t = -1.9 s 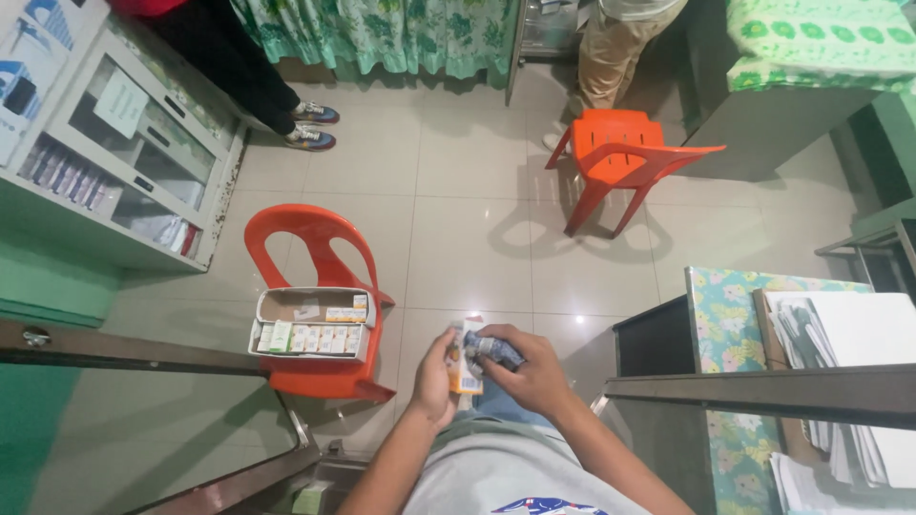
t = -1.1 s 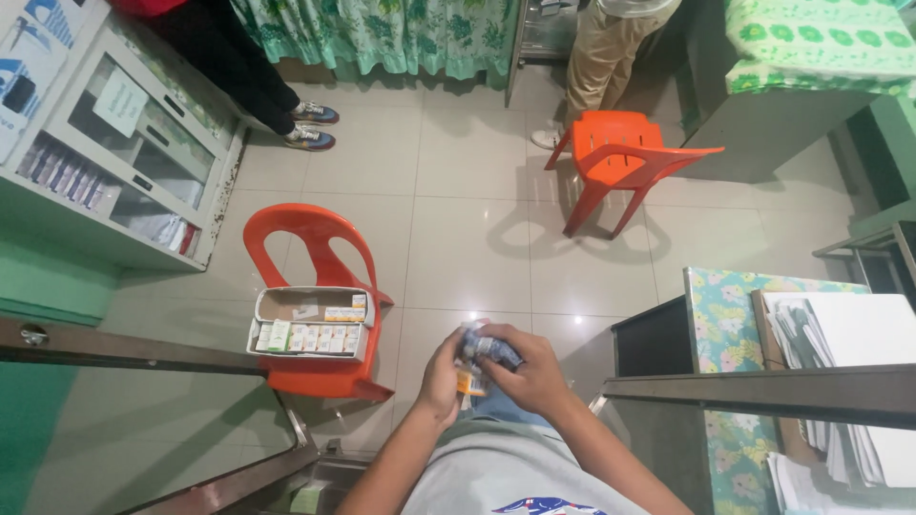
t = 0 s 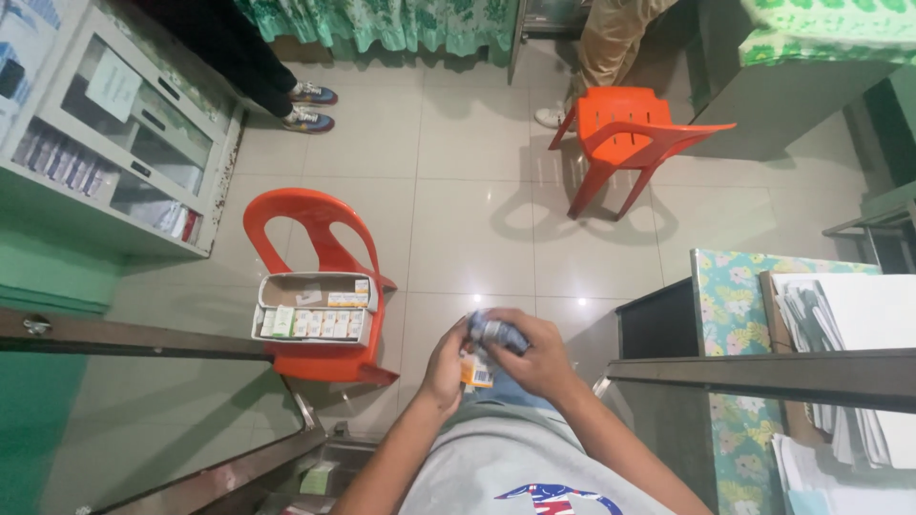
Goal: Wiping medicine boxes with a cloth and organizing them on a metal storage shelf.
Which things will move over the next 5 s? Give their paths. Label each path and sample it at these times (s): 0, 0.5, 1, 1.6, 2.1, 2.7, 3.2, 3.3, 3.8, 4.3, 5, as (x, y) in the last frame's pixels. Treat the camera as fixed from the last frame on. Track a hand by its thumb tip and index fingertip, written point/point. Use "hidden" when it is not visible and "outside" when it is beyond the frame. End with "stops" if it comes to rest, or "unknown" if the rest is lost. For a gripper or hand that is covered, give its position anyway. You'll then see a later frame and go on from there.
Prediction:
white and orange medicine box: (475, 358) (469, 357) (467, 348) (474, 355) (465, 343) (464, 336) (479, 356) (478, 356) (461, 334) stops
blue patterned cloth: (497, 333) (493, 334) (497, 333) (498, 331) (495, 336) (482, 364) (505, 326) (502, 327) (488, 342) (476, 363) (477, 367)
left hand: (472, 319)/(486, 314) (463, 316)/(479, 309) (463, 315)/(479, 303) (465, 317)/(484, 305) (458, 316)/(474, 304) (446, 313)/(462, 299) (472, 329)/(483, 317) (475, 329)/(486, 317) (449, 314)/(465, 308) stops
right hand: (484, 348)/(483, 322) (482, 345)/(481, 321) (483, 347)/(482, 322) (485, 343)/(484, 317) (484, 348)/(482, 324) (470, 373)/(464, 353) (492, 333)/(494, 311) (489, 340)/(490, 317) (476, 351)/(473, 327) (468, 372)/(459, 349) (469, 376)/(458, 355)

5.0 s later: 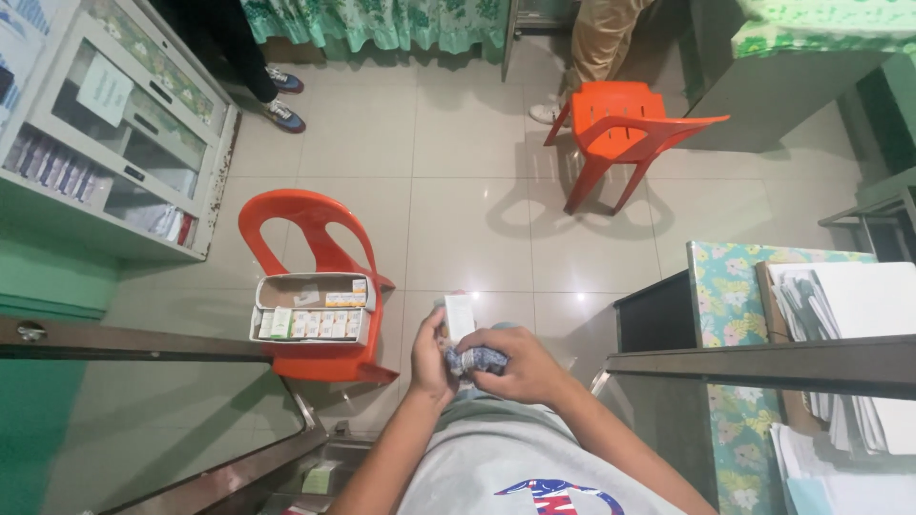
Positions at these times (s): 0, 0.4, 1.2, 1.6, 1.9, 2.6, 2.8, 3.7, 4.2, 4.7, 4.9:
white and orange medicine box: (459, 330) (478, 347) (477, 347) (454, 328) (476, 348) (469, 335) (478, 353) (477, 347) (462, 328) (476, 342) (473, 345)
blue patterned cloth: (477, 360) (502, 316) (504, 317) (477, 354) (495, 325) (501, 323) (500, 322) (506, 320) (481, 361) (502, 323) (499, 330)
left hand: (444, 304)/(460, 302) (469, 317)/(481, 313) (473, 312)/(486, 304) (436, 303)/(455, 289) (464, 314)/(481, 299) (452, 309)/(468, 293) (477, 321)/(487, 304) (468, 317)/(479, 298) (443, 307)/(456, 290) (464, 314)/(478, 298) (466, 316)/(476, 299)
right hand: (468, 370)/(457, 349) (489, 326)/(488, 301) (491, 329)/(491, 303) (471, 366)/(462, 343) (485, 337)/(482, 310) (489, 334)/(488, 310) (492, 334)/(488, 308) (496, 331)/(494, 305) (478, 372)/(464, 355) (495, 334)/(491, 308) (487, 341)/(483, 315)

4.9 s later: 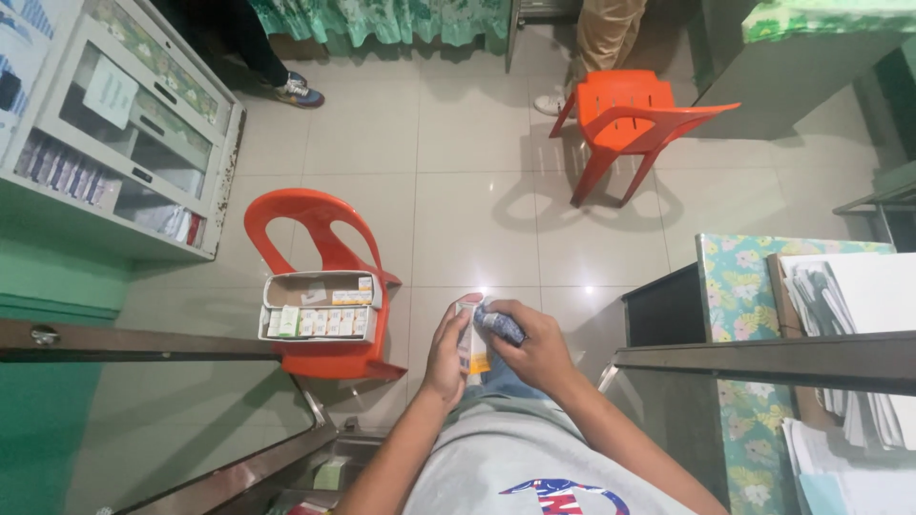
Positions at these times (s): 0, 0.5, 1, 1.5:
blue patterned cloth: (499, 325) (486, 362) (502, 321) (487, 341)
left hand: (466, 311)/(477, 293) (444, 303)/(451, 288) (455, 307)/(472, 290) (469, 311)/(480, 297)
right hand: (488, 335)/(483, 309) (480, 373)/(466, 358) (491, 332)/(488, 308) (480, 355)/(468, 332)

